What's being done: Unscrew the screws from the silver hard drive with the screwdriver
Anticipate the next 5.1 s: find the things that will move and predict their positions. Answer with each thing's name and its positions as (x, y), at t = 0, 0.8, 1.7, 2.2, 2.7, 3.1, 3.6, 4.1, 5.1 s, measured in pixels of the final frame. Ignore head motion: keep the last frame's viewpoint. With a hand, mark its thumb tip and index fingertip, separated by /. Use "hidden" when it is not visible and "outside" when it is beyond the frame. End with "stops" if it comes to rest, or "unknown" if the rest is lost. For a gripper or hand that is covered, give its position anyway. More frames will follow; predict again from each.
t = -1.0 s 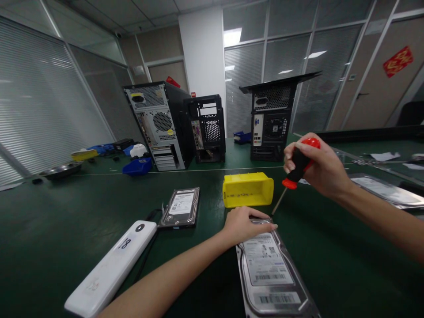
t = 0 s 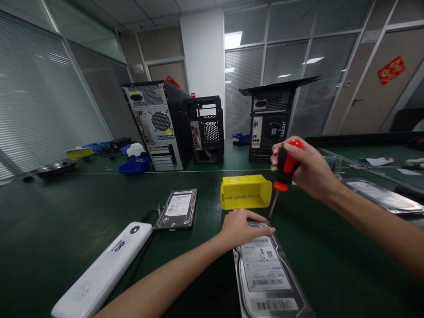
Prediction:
red and black screwdriver: (284, 177) (287, 177) (285, 175) (286, 178) (292, 179) (285, 179) (284, 176) (285, 177) (274, 175)
right hand: (285, 148)/(283, 148) (295, 145)/(287, 145) (295, 146)/(289, 150) (304, 142)/(284, 150) (309, 142)/(297, 149) (292, 143)/(285, 151) (302, 141)/(289, 148) (293, 140)/(287, 146) (282, 140)/(267, 144)

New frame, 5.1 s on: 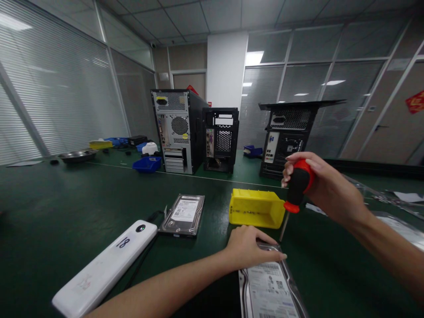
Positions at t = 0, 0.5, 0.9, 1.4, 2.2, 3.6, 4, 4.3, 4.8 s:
red and black screwdriver: (295, 196) (300, 198) (305, 199) (306, 200) (307, 200) (304, 200) stops
right hand: (307, 160)/(290, 162) (313, 163)/(296, 162) (309, 168)/(307, 172) (313, 165)/(305, 171) (325, 162)/(304, 168) (327, 157)/(304, 168) (301, 170)/(308, 173) (319, 158)/(298, 168) (305, 165)/(304, 169)

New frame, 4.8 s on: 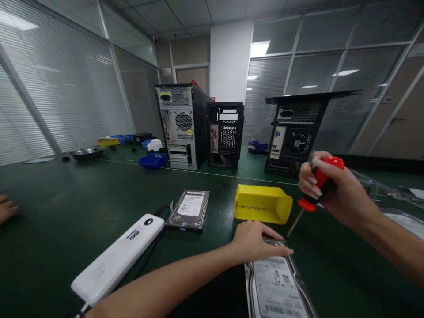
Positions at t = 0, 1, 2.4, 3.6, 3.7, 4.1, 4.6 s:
right hand: (316, 161)/(315, 165) (339, 151)/(317, 166) (326, 156)/(307, 161) (322, 162)/(315, 160) (318, 166)/(321, 163) (328, 160)/(314, 164) (342, 156)/(317, 164)

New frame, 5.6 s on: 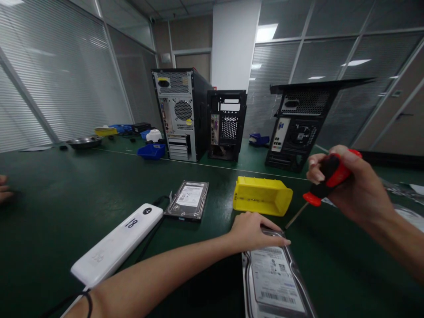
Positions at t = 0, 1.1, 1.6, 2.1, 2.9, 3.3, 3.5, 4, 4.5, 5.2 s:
red and black screwdriver: (319, 191) (318, 187) (320, 189) (317, 187) (322, 190) (313, 183) stops
right hand: (335, 151)/(330, 159) (362, 142)/(329, 157) (325, 153)/(330, 163) (324, 151)/(322, 163) (327, 154)/(327, 167) (334, 146)/(310, 153) (316, 152)/(316, 159) (325, 145)/(310, 155) (319, 151)/(315, 152) (313, 152)/(315, 156)

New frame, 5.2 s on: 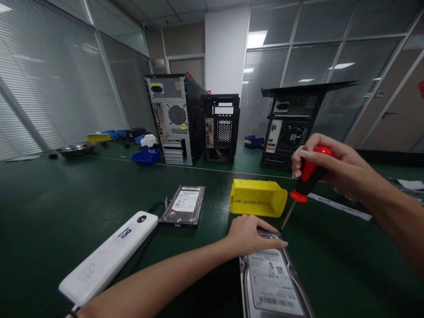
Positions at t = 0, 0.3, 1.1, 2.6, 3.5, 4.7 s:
red and black screwdriver: (304, 185) (295, 186) (307, 189) (303, 187) (268, 190) (269, 193)
left hand: (289, 247)/(279, 234) (290, 247)/(279, 234) (214, 264)/(229, 253) (245, 229)/(246, 225) (243, 229)/(238, 211) (242, 229)/(242, 217)
right hand: (303, 154)/(306, 157) (296, 160)/(286, 157) (316, 159)/(295, 162) (319, 169)/(301, 155) (276, 180)/(266, 166) (275, 180)/(265, 167)

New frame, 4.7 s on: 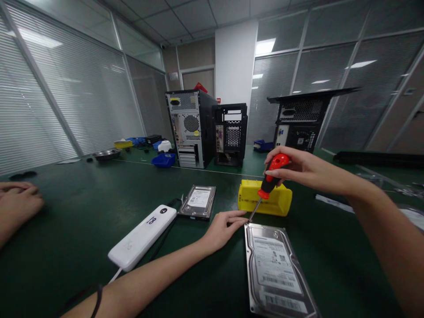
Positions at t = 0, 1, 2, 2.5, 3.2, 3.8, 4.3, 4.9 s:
red and black screwdriver: (267, 186) (266, 187) (266, 188) (265, 186) (266, 185) (263, 185) (255, 185) (254, 184)
left hand: (247, 220)/(248, 212) (244, 219)/(243, 211) (244, 220)/(244, 211) (244, 220)/(243, 209) (245, 222)/(245, 209) (245, 222)/(238, 197) (245, 222)/(238, 199) (246, 223)/(243, 207)
right hand: (271, 176)/(265, 166) (271, 176)/(264, 167) (269, 175)/(264, 167) (271, 175)/(264, 165) (269, 174)/(263, 164) (266, 175)/(260, 160) (251, 166)/(249, 158) (246, 163)/(251, 157)

